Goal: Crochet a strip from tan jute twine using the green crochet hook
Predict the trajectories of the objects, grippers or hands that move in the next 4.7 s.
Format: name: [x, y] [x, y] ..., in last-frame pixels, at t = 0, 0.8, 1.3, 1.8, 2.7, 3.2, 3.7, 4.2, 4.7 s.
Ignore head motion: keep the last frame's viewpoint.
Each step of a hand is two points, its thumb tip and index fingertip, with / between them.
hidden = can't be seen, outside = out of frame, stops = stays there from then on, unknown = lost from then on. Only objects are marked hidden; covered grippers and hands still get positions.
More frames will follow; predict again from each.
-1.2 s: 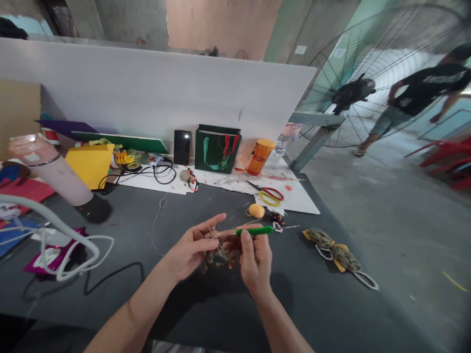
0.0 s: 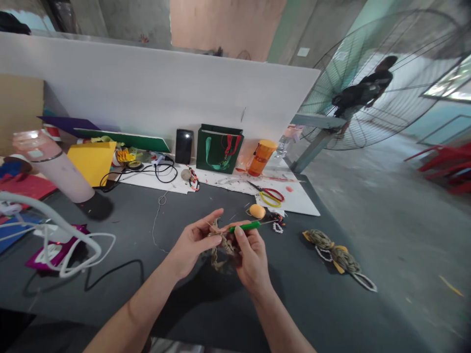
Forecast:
left hand: [226, 239]/[224, 211] [226, 235]/[220, 208] [224, 235]/[219, 209] [223, 235]/[219, 208] [224, 238]/[215, 203] [221, 232]/[214, 204] [223, 239]/[216, 204] stops
right hand: [237, 226]/[231, 228] [229, 225]/[230, 224] [232, 221]/[230, 223] [231, 224]/[229, 226] [234, 225]/[232, 225] [228, 230]/[226, 229] [233, 224]/[230, 225] [232, 224]/[230, 226] [229, 227]/[226, 228]

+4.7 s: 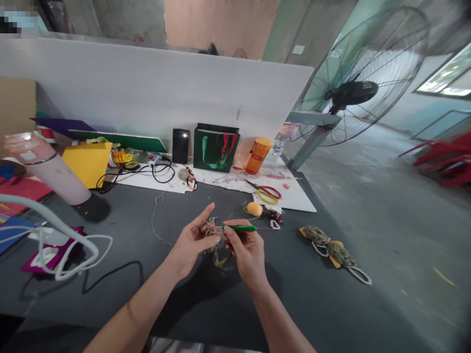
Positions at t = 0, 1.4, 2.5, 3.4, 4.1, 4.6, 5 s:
green crochet hook: [241, 228] [241, 226] [242, 226] [238, 239] [243, 227] stops
right hand: [225, 226]/[223, 226] [225, 227]/[228, 228] [227, 225]/[225, 225] [220, 232]/[218, 230] [231, 223]/[231, 225] stops

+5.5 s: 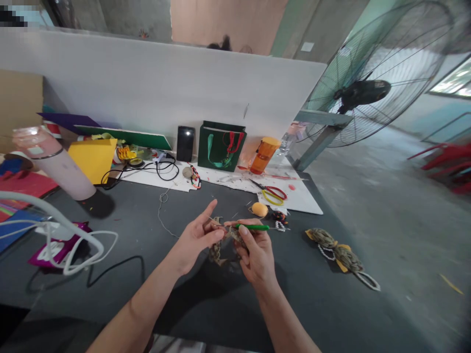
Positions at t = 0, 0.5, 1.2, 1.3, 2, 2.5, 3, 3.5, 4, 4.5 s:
green crochet hook: [252, 227] [251, 228] [251, 227] [251, 227] [250, 226] [252, 224] [253, 222] [236, 205] [237, 209] [237, 209]
tan jute twine crocheted strip: [222, 243] [222, 242] [222, 244] [222, 244] [221, 243] [222, 242] [223, 240] [216, 229] stops
left hand: [225, 232]/[217, 201] [227, 234]/[220, 204] [223, 233]/[218, 201] [223, 233]/[218, 201] [223, 234]/[219, 203] [222, 233]/[217, 200] [221, 233]/[218, 201] [210, 216]/[210, 192] [210, 221]/[211, 199] [211, 221]/[211, 200]
right hand: [239, 225]/[239, 226] [239, 226]/[239, 226] [239, 225]/[239, 227] [239, 225]/[239, 226] [238, 224]/[238, 226] [240, 222]/[240, 224] [243, 220]/[240, 223] [228, 204]/[226, 210] [230, 205]/[229, 214] [229, 207]/[229, 216]

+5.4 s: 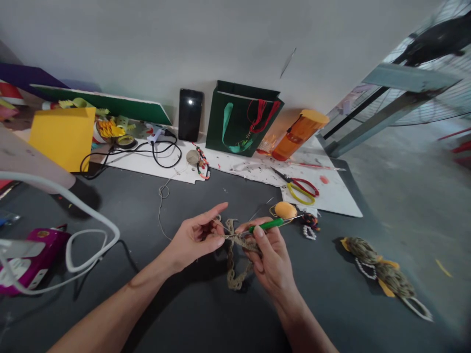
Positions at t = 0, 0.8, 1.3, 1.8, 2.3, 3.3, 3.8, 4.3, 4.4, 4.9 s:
green crochet hook: [266, 226] [271, 235] [267, 246] [260, 254] [253, 272] [278, 250] [261, 241] [257, 264] [253, 269] [273, 252]
tan jute twine crocheted strip: [234, 252] [232, 254] [233, 257] [231, 259] [229, 262] [231, 266] [229, 265] [225, 274] [225, 273] [231, 268]
left hand: [226, 241]/[228, 205] [225, 240]/[225, 204] [221, 234]/[226, 204] [221, 232]/[226, 202] [222, 232]/[214, 196] [229, 246]/[227, 210] [231, 251]/[232, 211] [232, 243]/[224, 205] [231, 244]/[225, 208] [230, 247]/[228, 210]
right hand: [254, 225]/[251, 229] [253, 230]/[249, 234] [248, 239]/[241, 240] [241, 245]/[232, 241] [238, 256]/[229, 247] [256, 244]/[249, 240] [245, 238]/[244, 238] [237, 247]/[231, 246] [234, 250]/[227, 249] [253, 244]/[246, 243]

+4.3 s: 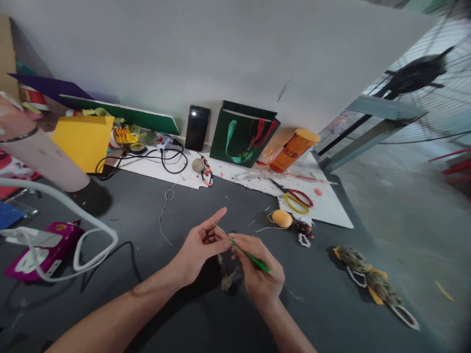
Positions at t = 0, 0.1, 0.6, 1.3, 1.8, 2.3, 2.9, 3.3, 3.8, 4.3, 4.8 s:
green crochet hook: [255, 261] [252, 265] [270, 251] [259, 246] [255, 254] [258, 249] [279, 248] [277, 253] [277, 243] [262, 248] [256, 269]
tan jute twine crocheted strip: [227, 270] [227, 269] [233, 265] [233, 264] [229, 265] [230, 265] [232, 269] [234, 269] [236, 272] [232, 271] [229, 279]
left hand: [233, 242]/[227, 209] [233, 242]/[228, 212] [232, 245]/[230, 214] [235, 249]/[236, 218] [234, 245]/[233, 217] [233, 248]/[235, 218] [233, 253]/[241, 225] [234, 257]/[239, 221] [231, 258]/[243, 230] [239, 261]/[242, 223] [235, 246]/[223, 209]
right hand: [238, 246]/[233, 244] [235, 249]/[230, 246] [253, 243]/[246, 243] [244, 239]/[239, 242] [237, 244]/[234, 244] [242, 243]/[239, 244] [263, 246]/[259, 244] [258, 248]/[255, 248] [264, 242]/[259, 243] [247, 243]/[244, 246] [235, 253]/[232, 251]

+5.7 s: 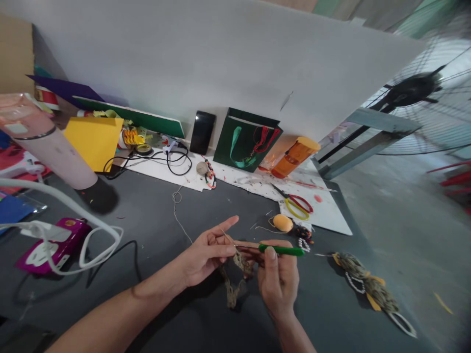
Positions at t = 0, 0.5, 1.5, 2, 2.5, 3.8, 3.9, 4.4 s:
green crochet hook: [281, 250] [266, 251] [266, 248] [269, 257] [278, 243] [266, 261] [272, 258] [278, 243]
left hand: [238, 251]/[239, 219] [242, 254]/[240, 219] [244, 252]/[243, 222] [240, 247]/[235, 218] [240, 248]/[242, 225] [241, 249]/[239, 222] [241, 248]/[240, 222] [240, 253]/[247, 231]
right hand: [267, 248]/[259, 247] [250, 245]/[244, 247] [253, 243]/[248, 245] [252, 247]/[243, 245] [269, 242]/[260, 243] [248, 250]/[240, 246] [255, 249]/[245, 245] [270, 241]/[262, 242]

